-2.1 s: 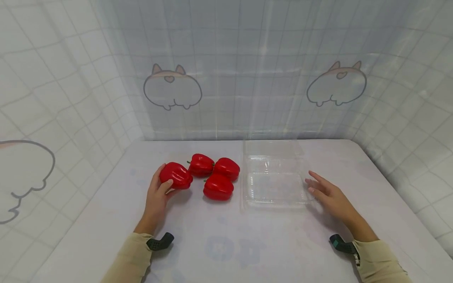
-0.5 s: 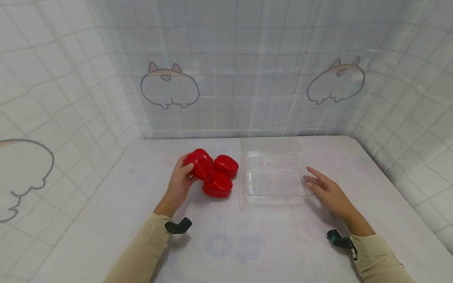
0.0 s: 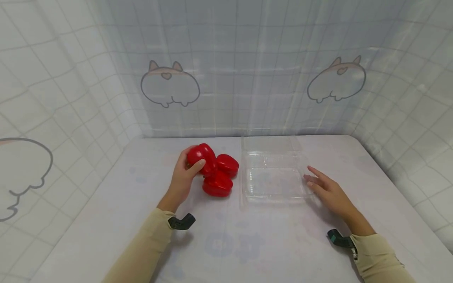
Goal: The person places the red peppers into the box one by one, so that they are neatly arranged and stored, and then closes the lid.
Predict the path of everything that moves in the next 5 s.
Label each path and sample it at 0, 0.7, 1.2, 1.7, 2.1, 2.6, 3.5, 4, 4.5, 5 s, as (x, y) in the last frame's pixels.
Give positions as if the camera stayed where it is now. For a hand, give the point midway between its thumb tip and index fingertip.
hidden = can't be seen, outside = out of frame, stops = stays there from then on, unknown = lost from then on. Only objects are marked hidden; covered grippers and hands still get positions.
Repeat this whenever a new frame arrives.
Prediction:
red bell pepper: (202, 160) (213, 157) (223, 155) (232, 153) (239, 153) (247, 156) (260, 157) (263, 156) (268, 159) (272, 162)
left hand: (194, 154) (205, 153) (214, 152) (223, 150) (230, 151) (239, 152) (252, 154) (255, 153) (261, 156) (266, 161)

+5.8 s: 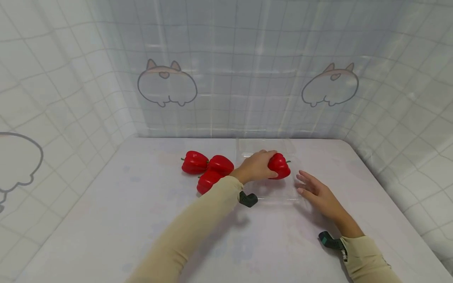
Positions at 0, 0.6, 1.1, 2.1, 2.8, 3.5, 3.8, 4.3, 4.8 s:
left hand: (272, 165) (277, 166) (278, 168) (280, 171) (277, 170) (273, 170) (265, 173) (239, 176) (208, 175)

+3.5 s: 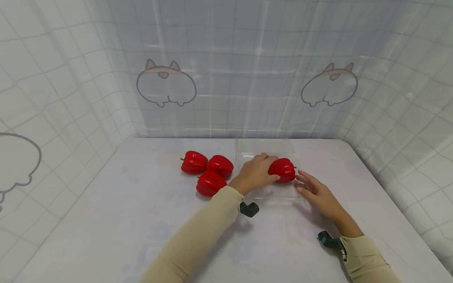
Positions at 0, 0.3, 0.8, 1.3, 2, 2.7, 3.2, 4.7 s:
left hand: (273, 170) (265, 173) (239, 176) (208, 175) (195, 173) (201, 181) (202, 181) (201, 175)

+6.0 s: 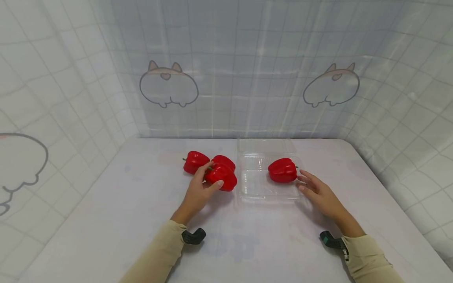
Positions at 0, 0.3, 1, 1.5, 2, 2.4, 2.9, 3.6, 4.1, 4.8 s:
red bell pepper: (222, 178) (223, 176) (228, 165) (233, 161) (239, 159) (242, 158) (245, 156) (250, 157) (252, 158) (255, 158)
left hand: (212, 174) (215, 172) (221, 162) (226, 160) (233, 159) (235, 157) (238, 156) (243, 155) (245, 157) (250, 157)

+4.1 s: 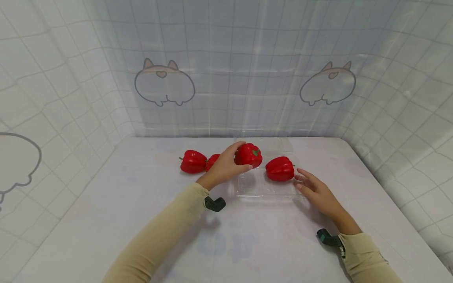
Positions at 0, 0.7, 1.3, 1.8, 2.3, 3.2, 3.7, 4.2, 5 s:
red bell pepper: (249, 156) (252, 157) (252, 159) (254, 161) (256, 165) stops
left hand: (243, 155) (247, 156) (249, 158) (251, 161) (252, 165) stops

